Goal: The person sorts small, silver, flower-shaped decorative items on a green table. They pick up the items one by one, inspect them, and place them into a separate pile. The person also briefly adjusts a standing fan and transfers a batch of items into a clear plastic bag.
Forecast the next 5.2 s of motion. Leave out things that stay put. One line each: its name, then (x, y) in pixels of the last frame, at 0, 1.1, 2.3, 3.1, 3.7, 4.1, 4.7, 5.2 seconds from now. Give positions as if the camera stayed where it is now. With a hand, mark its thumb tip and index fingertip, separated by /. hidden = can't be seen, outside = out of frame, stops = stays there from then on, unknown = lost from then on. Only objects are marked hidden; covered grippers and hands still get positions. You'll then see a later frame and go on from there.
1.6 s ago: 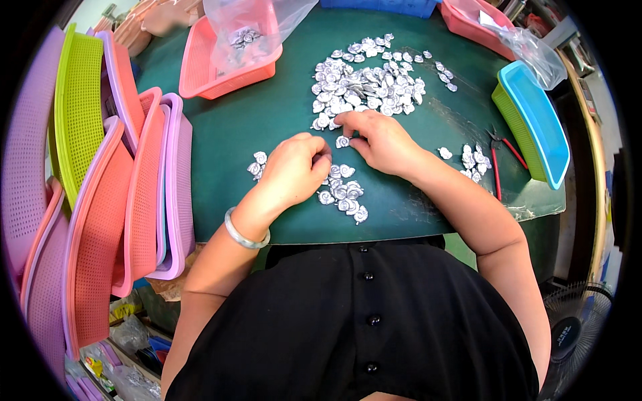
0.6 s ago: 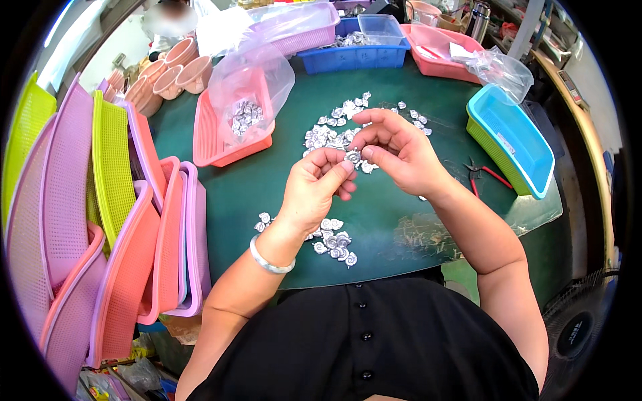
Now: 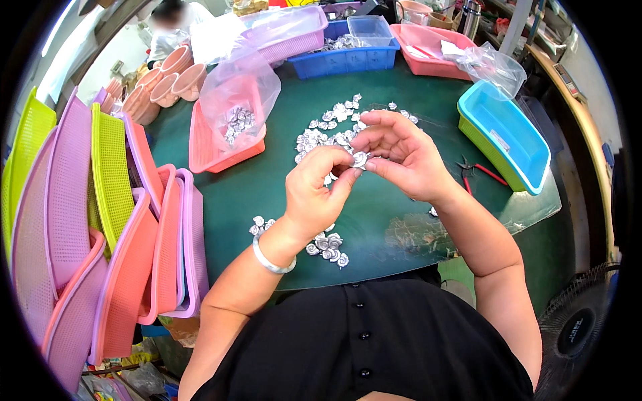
small batch of silver flower pieces: (327, 247) (327, 247) (327, 247) (327, 247) (327, 247) (289, 239) (285, 241) (285, 242)
left hand: (352, 171)/(349, 161) (286, 228)/(271, 206) (337, 273)/(342, 199) (485, 323)/(520, 303) (262, 241)/(267, 224) (275, 266)/(283, 251) (278, 269)/(280, 248) (271, 267)/(270, 243)
right hand: (371, 164)/(363, 119) (347, 246)/(332, 217) (330, 261)/(312, 230) (332, 281)/(323, 244) (353, 263)/(337, 242) (353, 277)/(329, 253) (343, 278)/(315, 246) (359, 257)/(335, 227)

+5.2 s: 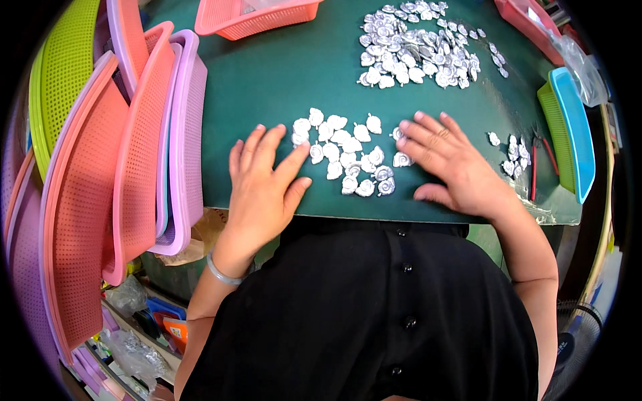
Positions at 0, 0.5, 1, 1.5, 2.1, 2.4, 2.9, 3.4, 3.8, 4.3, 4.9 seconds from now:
small batch of silver flower pieces: (349, 150) (354, 153) (355, 158) (360, 153) (359, 154) (360, 154) (357, 153) (352, 155) (345, 154) (344, 156) (332, 153)
left hand: (297, 180)/(302, 145) (335, 203)/(349, 175) (332, 204)/(342, 180) (338, 213)/(349, 198) (323, 198)/(329, 179) (300, 180)/(301, 160) (296, 172)/(299, 150) (309, 190)/(330, 179) (303, 192)/(327, 180) (300, 179)/(325, 159) (293, 168)/(311, 146)
right hand: (421, 191)/(404, 143) (410, 206)/(392, 162) (415, 209)/(399, 169) (434, 197)/(430, 177) (424, 189)/(414, 156) (440, 183)/(433, 152) (432, 186)/(420, 147) (403, 206)/(385, 168) (384, 203)/(368, 162) (384, 200)/(363, 159) (371, 192)/(347, 148)

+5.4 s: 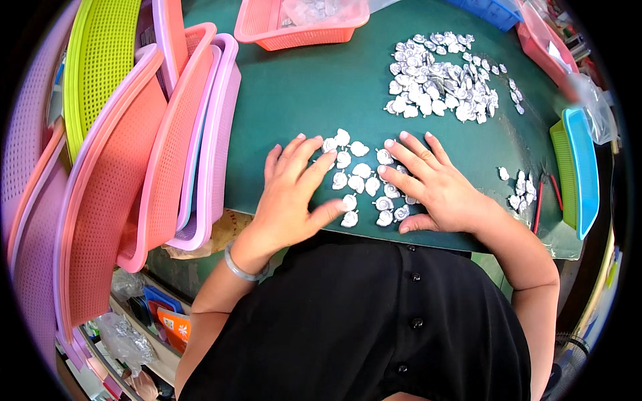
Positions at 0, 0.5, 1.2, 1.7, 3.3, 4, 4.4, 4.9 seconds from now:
clear plastic bag: (326, 10) (326, 10) outside outside (348, 86) (305, 107) (311, 111) (405, 88)
small batch of silver flower pieces: (361, 175) (373, 186) (379, 175) stops
left hand: (338, 210)/(330, 153) (372, 202)/(369, 142) (319, 10)/outside unknown
right hand: (404, 226)/(383, 169) (384, 207)/(370, 165) (406, 43)/(404, 12) (386, 4)/(373, 11) outside/(419, 12) unknown

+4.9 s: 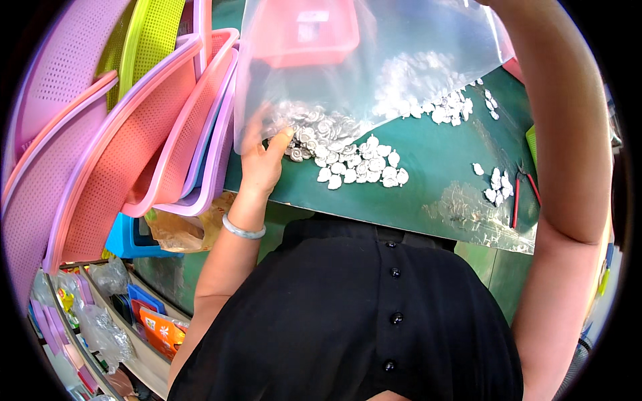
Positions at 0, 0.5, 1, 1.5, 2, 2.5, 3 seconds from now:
clear plastic bag: (356, 68) (387, 59) outside outside (325, 25) (323, 32) (323, 32)
left hand: (286, 133)/(266, 107) (289, 139)/(270, 107) (287, 129)/(267, 99) outside (276, 45)/(279, 24) (307, 123)/(302, 94) (313, 175)/(311, 144)
right hand: outside outside outside outside (406, 113)/(395, 98) (393, 114)/(386, 104) (388, 145)/(377, 119)

